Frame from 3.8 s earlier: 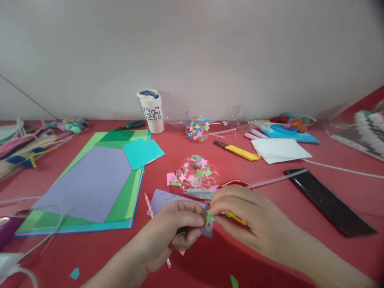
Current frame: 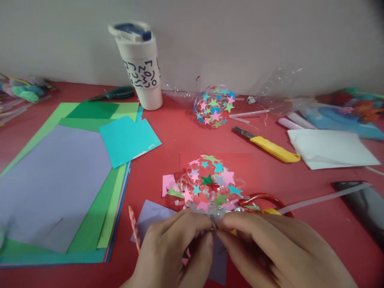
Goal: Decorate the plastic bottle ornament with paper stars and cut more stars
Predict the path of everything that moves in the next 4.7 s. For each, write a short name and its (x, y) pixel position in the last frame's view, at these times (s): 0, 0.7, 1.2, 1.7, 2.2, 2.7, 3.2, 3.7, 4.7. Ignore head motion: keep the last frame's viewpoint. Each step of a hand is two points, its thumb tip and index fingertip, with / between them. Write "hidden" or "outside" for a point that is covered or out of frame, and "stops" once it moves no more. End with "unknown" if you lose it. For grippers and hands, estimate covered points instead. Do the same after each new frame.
small green paper star: (213, 229) (212, 221) (210, 225) (204, 239) (195, 258) (183, 284) outside (203, 278) (208, 273)
yellow hot glue gun: (271, 212) (271, 212) (271, 212) (271, 212) (271, 212) (271, 212) (271, 212) (288, 226) (324, 258)
left hand: (201, 230)/(216, 238) (199, 219)/(208, 231) (196, 223)/(205, 212) (176, 204)/(170, 220) (157, 192)/(147, 242) (170, 261)/(202, 223) outside/(213, 283) (209, 286)/outside (210, 278)/(197, 276)
right hand: (228, 229)/(220, 232) (226, 223)/(208, 205) (221, 220)/(213, 219) (238, 241)/(216, 232) (243, 267)/(223, 260) (197, 278)/(188, 277) outside unknown

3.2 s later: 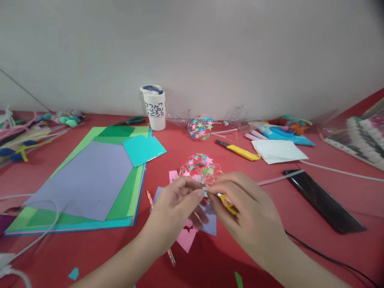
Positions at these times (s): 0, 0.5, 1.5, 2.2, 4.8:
small green paper star: (205, 193) (198, 198) (202, 202) (198, 197) (198, 198)
yellow hot glue gun: (230, 206) (241, 200) (259, 192) (256, 216) hidden
left hand: (203, 191)/(202, 193) (201, 200)/(199, 205) (203, 204)/(196, 205) (200, 200)/(194, 204) (194, 197)/(193, 204)

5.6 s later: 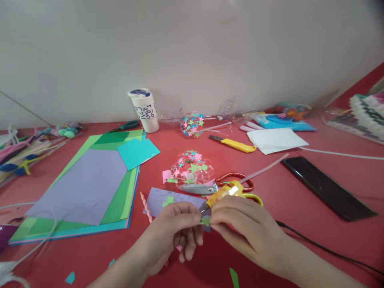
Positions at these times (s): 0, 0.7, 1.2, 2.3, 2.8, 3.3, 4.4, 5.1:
small green paper star: (206, 221) (213, 165) (219, 163) (218, 159) (216, 166) (214, 164) (210, 179) (218, 171)
clear plastic bottle ornament with paper stars: (192, 168) (192, 168) (192, 168) (192, 168) (191, 167) (193, 163) hidden (199, 160)
left hand: (202, 218)/(200, 224) (185, 186)/(180, 186) (188, 161)/(178, 174) (185, 160)/(172, 149) (177, 145)/(175, 149) (180, 145)/(174, 146) unknown
right hand: (218, 219)/(214, 225) (216, 160)/(221, 164) (221, 159)/(226, 164) (219, 156)/(221, 159) (217, 163)/(219, 164) (213, 161)/(219, 167) (209, 173)/(214, 177) (216, 167)/(222, 168)

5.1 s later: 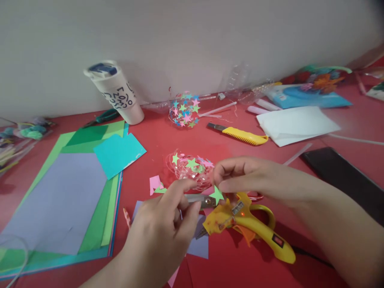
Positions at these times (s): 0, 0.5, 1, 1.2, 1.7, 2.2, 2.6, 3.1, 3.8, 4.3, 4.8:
small green paper star: (217, 194) (213, 192) (208, 195) (206, 196) (209, 196) (208, 195) (209, 197) (208, 193) (200, 188) (199, 183) hidden
clear plastic bottle ornament with paper stars: (191, 172) (191, 172) (191, 172) (191, 172) (191, 172) (191, 172) (191, 172) (191, 172) (191, 172) (191, 172) (202, 176)
left hand: (191, 201)/(196, 189) (194, 192)/(202, 195) (192, 196)/(204, 190) (192, 197)/(204, 190) (194, 201)/(206, 193) (198, 203)/(208, 194) (198, 200)/(207, 196) (198, 199)/(205, 201) (195, 195)/(201, 200) (196, 187)/(197, 192) (175, 181)/(173, 186)

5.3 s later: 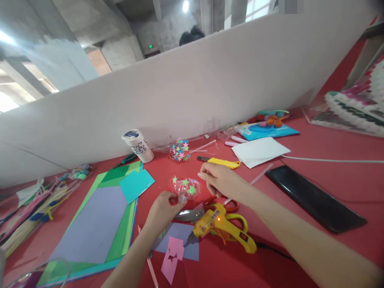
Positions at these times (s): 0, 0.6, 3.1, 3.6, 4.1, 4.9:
clear plastic bottle ornament with paper stars: (185, 189) (175, 168) (178, 194) (180, 192) (180, 184) (175, 168)
left hand: (183, 200)/(178, 200) (181, 181)/(177, 184) unknown
right hand: (200, 175)/(206, 181) (203, 167)/(205, 170) (182, 222)/(187, 156) (182, 218)/(187, 155) (181, 212)/(190, 155) (192, 180)/(194, 174)

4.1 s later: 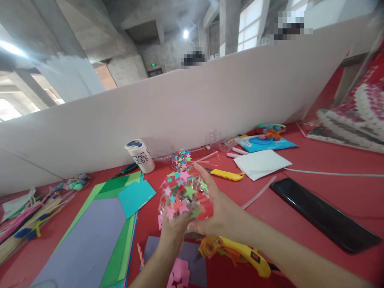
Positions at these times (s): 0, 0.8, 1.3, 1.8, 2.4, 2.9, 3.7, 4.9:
yellow hot glue gun: (225, 246) (225, 246) (225, 246) (225, 246) (224, 240) (224, 199) (222, 209) (222, 209)
clear plastic bottle ornament with paper stars: (186, 196) (180, 179) (185, 200) (181, 204) stops
pink paper scrap with star cutout: (179, 274) (179, 274) (179, 274) (179, 274) (179, 274) (179, 274) outside hidden
pink pencil: (141, 256) (141, 256) (141, 256) (141, 256) (141, 256) (141, 256) (141, 256) outside
left hand: (185, 201)/(188, 196) (187, 192)/(190, 195) (179, 217)/(177, 192) (164, 220)/(165, 211) (151, 239)/(153, 235) (166, 284)/(176, 259) outside/(178, 285) (136, 228)/(142, 222)
right hand: (189, 228)/(196, 166) (198, 193)/(200, 186) (201, 207)/(194, 185) (210, 205)/(201, 190) (243, 251)/(242, 250) (230, 203)/(230, 197) (200, 281)/(194, 278) (159, 287)/(150, 282)

